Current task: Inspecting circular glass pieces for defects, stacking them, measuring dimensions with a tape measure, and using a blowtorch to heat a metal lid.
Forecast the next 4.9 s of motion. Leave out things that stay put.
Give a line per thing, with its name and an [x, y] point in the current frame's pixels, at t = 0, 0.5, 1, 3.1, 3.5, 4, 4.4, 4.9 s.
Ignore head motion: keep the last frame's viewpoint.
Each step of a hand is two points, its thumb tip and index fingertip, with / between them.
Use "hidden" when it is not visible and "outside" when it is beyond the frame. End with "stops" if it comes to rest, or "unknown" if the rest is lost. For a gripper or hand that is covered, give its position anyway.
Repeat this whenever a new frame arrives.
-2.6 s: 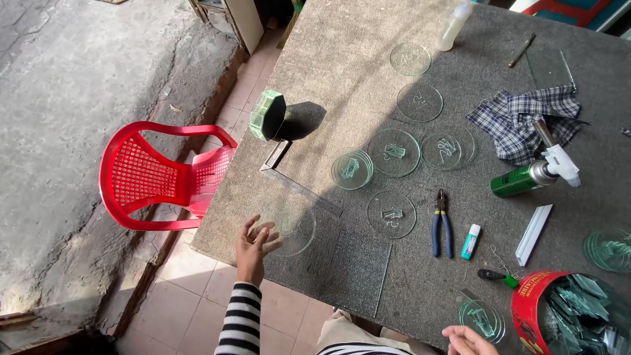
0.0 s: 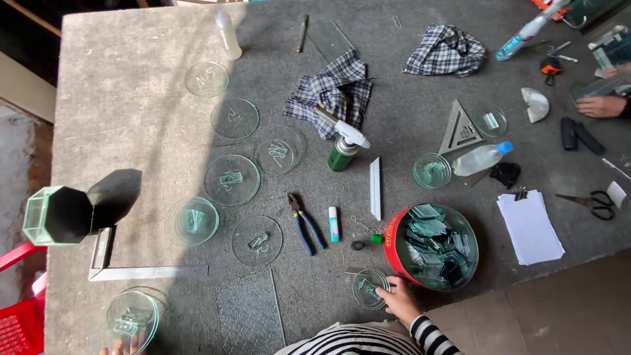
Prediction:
short stack of small glass discs: [371, 288] [364, 292] [356, 294] [323, 289] stops
tall tapered stack of glass discs: [432, 171] [432, 171] [432, 171] [487, 181] [436, 127] outside outside hidden
right hand: [377, 288]/[387, 280] [374, 289]/[378, 294] [365, 296]/[364, 291] [500, 154]/[467, 155] [511, 23]/[426, 96] [529, 70]/[415, 91] [523, 111]/[425, 129] [438, 164]/[383, 181]

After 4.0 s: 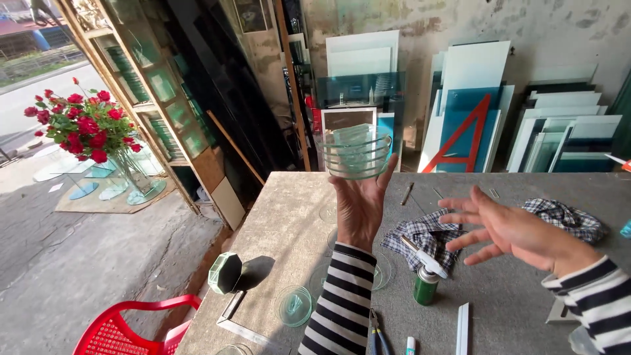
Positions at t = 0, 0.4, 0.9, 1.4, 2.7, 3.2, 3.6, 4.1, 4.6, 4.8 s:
tall tapered stack of glass discs: [356, 152] [353, 139] [301, 105] [297, 107] [248, 121] [174, 131] [157, 159] [330, 341] [329, 351] [328, 347]
left hand: [329, 180]/[344, 137] [326, 168]/[347, 131] [281, 131]/[292, 110] [278, 132]/[285, 117] [231, 147]/[243, 138] [157, 168]/[175, 152] [135, 194]/[149, 163] [298, 354]/[319, 303] outside/[324, 309] outside/[319, 307]
right hand: [471, 188]/[439, 203] [485, 210]/[448, 224] [468, 255]/[436, 271] [458, 274]/[427, 289] unknown

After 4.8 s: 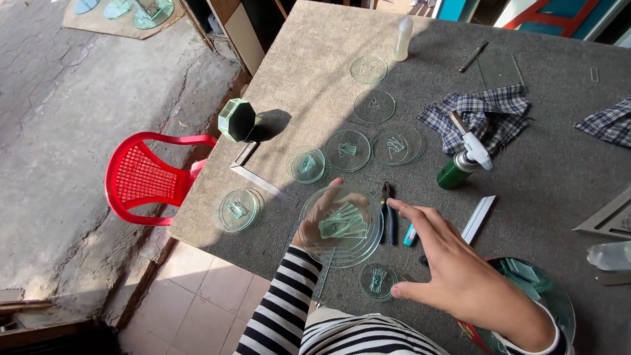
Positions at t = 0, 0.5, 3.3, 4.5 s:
short stack of small glass discs: [378, 281] [378, 281] [378, 281] [407, 267]
tall tapered stack of glass discs: [341, 225] [345, 219] outside [544, 232]
left hand: [303, 224]/[337, 180] [346, 223]/[343, 182] outside [406, 295]/[399, 250]
right hand: [394, 292]/[388, 202] [394, 298]/[391, 229] unknown

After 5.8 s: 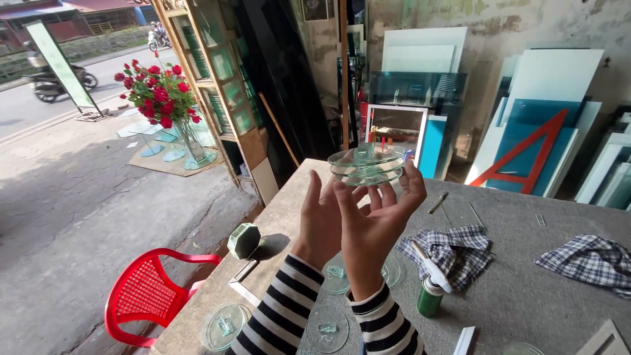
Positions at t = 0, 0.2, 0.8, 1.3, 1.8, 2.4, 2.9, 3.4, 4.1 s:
short stack of small glass discs: [366, 166] [339, 164] [313, 153] [246, 144] outside outside [25, 116] [66, 127] outside
left hand: [316, 169]/[360, 154] [306, 167]/[353, 150] [280, 168]/[316, 145] [210, 170]/[244, 140] outside outside outside/[36, 128] [32, 157]/[66, 123] outside/[365, 319]
right hand: [338, 184]/[401, 164] [314, 190]/[378, 167] [310, 180]/[352, 161] [259, 186]/[295, 152] [317, 285]/[329, 254] [315, 323]/[321, 297] [316, 325]/[323, 299] [316, 331]/[319, 310] [405, 351]/[360, 353]

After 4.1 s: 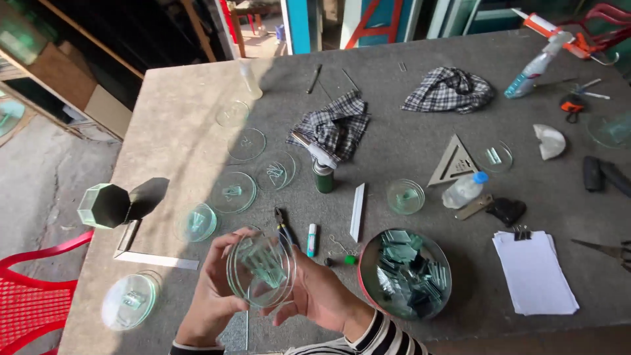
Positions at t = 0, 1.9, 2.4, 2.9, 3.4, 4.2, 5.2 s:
short stack of small glass discs: [261, 268] [302, 301] [301, 301] [300, 299] [299, 298] [297, 284] [288, 292]
tall tapered stack of glass discs: [405, 196] [418, 204] [361, 222] [344, 240] [369, 251] [410, 254] [396, 254]
left hand: [245, 306]/[240, 241] [302, 306]/[297, 286] [337, 276]/[328, 229] [329, 261]/[324, 213] [314, 294]/[311, 249] [286, 282]/[293, 266] [260, 271]/[317, 268]
right hand: [294, 246]/[255, 267] [468, 188]/[393, 170] [393, 225]/[354, 183] [343, 285]/[355, 196] [379, 287]/[383, 216] [451, 244]/[397, 242] [439, 242]/[377, 234]

